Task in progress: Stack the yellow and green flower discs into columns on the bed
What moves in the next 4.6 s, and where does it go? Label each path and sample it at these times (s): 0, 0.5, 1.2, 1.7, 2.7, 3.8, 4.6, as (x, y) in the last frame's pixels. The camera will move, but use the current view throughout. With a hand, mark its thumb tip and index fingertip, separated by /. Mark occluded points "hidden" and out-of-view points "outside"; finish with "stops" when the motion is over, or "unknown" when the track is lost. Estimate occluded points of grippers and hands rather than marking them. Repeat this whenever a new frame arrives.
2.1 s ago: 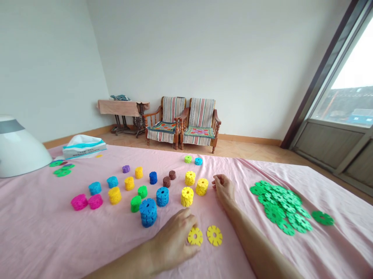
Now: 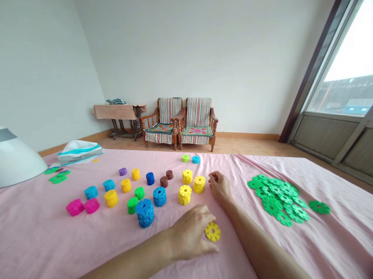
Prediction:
yellow flower disc: (213, 231) (214, 235) (207, 231) (186, 189) (188, 191) (187, 191) (185, 190)
left hand: (220, 258)/(218, 230) (213, 248)/(213, 230) (204, 242)/(205, 222) (183, 195)/(187, 186) (188, 196)/(199, 190) (189, 194)/(196, 188) (184, 191)/(192, 185)
right hand: (211, 177)/(208, 177) (211, 177)/(209, 178) (211, 179)/(207, 178) (211, 179)/(206, 178) (211, 179)/(206, 178) (211, 176)/(206, 175) (209, 182)/(209, 188)

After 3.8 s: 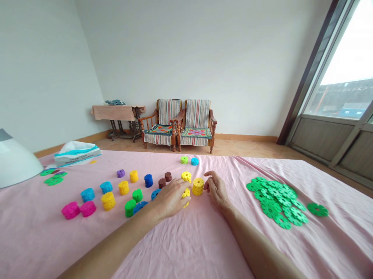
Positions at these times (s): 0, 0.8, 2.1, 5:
left hand: (187, 197)/(194, 190) (183, 194)/(191, 187) (181, 197)/(189, 186) outside
right hand: (210, 178)/(204, 177) (207, 184)/(207, 191) (209, 182)/(206, 185) (254, 180)/(257, 175)

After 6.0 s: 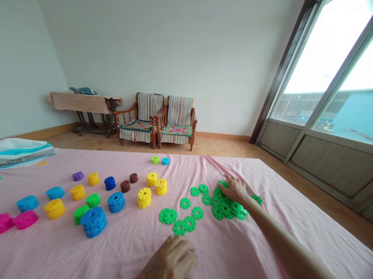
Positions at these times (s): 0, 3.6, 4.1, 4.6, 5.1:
pile of green flower discs: (217, 205) (203, 216) (199, 215) (196, 226) (191, 223)
green flower disc: (256, 200) (256, 200) (224, 197) hidden hidden
right hand: (219, 184)/(223, 176) (266, 180)/(264, 183) (224, 204)/(221, 197) (195, 196)/(191, 192) (188, 200)/(187, 196)

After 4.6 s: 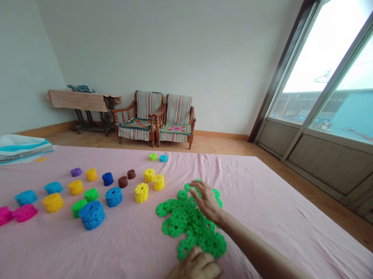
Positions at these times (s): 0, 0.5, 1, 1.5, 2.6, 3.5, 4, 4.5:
pile of green flower discs: (192, 221) (187, 218) (171, 225) (171, 235) (169, 241) (166, 228) (153, 236) (150, 253)
left hand: outside/(218, 272) (214, 262)/(215, 249) (168, 266)/(183, 256) (158, 264)/(166, 228) (155, 248)/(157, 213) (143, 240)/(154, 217) (151, 256)/(153, 215) (106, 260)/(123, 255)
right hand: (191, 191)/(188, 188) (184, 195)/(183, 192) (178, 207)/(173, 204) (203, 205)/(201, 201) (211, 221)/(211, 200) (184, 219)/(182, 197) (161, 237)/(162, 211) (166, 227)/(165, 220)

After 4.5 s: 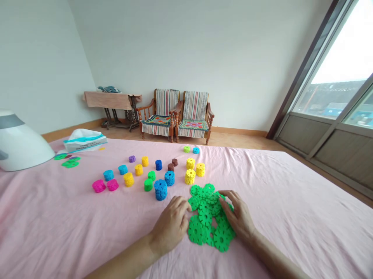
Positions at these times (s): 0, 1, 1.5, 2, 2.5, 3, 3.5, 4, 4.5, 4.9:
pile of green flower discs: (210, 217) (208, 227) (225, 222) (208, 214) stops
green flower disc: hidden (219, 210) (228, 197) (207, 194) (179, 201) (179, 201) (179, 201) hidden hidden hidden
green flower disc: hidden hidden hidden hidden hidden (200, 201) (185, 197) (180, 199) stops
left hand: (182, 217)/(193, 215) (203, 252)/(196, 199) (230, 232)/(214, 192) (180, 222)/(178, 234) (171, 221)/(168, 232) (170, 215)/(180, 219) (169, 216)/(178, 220) (168, 214)/(176, 219) (169, 213)/(177, 216) (168, 212)/(178, 212)
right hand: (222, 199)/(217, 195) (218, 210)/(222, 212) (229, 195)/(231, 200) (208, 191)/(209, 194) (187, 192)/(185, 195) (204, 209)/(199, 198) (189, 203)/(187, 195) (183, 206)/(182, 198) (196, 184)/(195, 184) (204, 189)/(204, 180)

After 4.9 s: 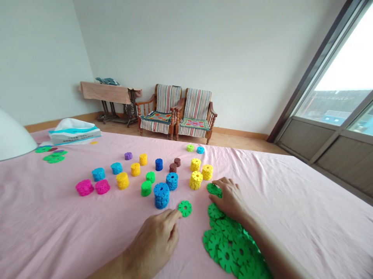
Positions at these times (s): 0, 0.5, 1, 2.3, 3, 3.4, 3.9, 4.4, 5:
green flower disc: (217, 191) (216, 191) (185, 206) (185, 207) hidden hidden hidden hidden hidden
green flower disc: hidden hidden hidden (214, 208) (188, 205) (185, 206) stops
left hand: (171, 224)/(183, 224) (171, 225)/(181, 229) (169, 226)/(177, 233) (170, 227)/(179, 232) (169, 227)/(183, 226) (170, 227)/(181, 229) (171, 227)/(181, 230) (169, 227)/(182, 226) (169, 228)/(182, 227)
right hand: (212, 195)/(211, 184) (211, 192)/(212, 188) (187, 214)/(187, 204) (219, 217)/(209, 203) (193, 212)/(190, 201) (189, 214)/(187, 206) (188, 214)/(187, 208) (211, 191)/(210, 191) (213, 194)/(213, 191)

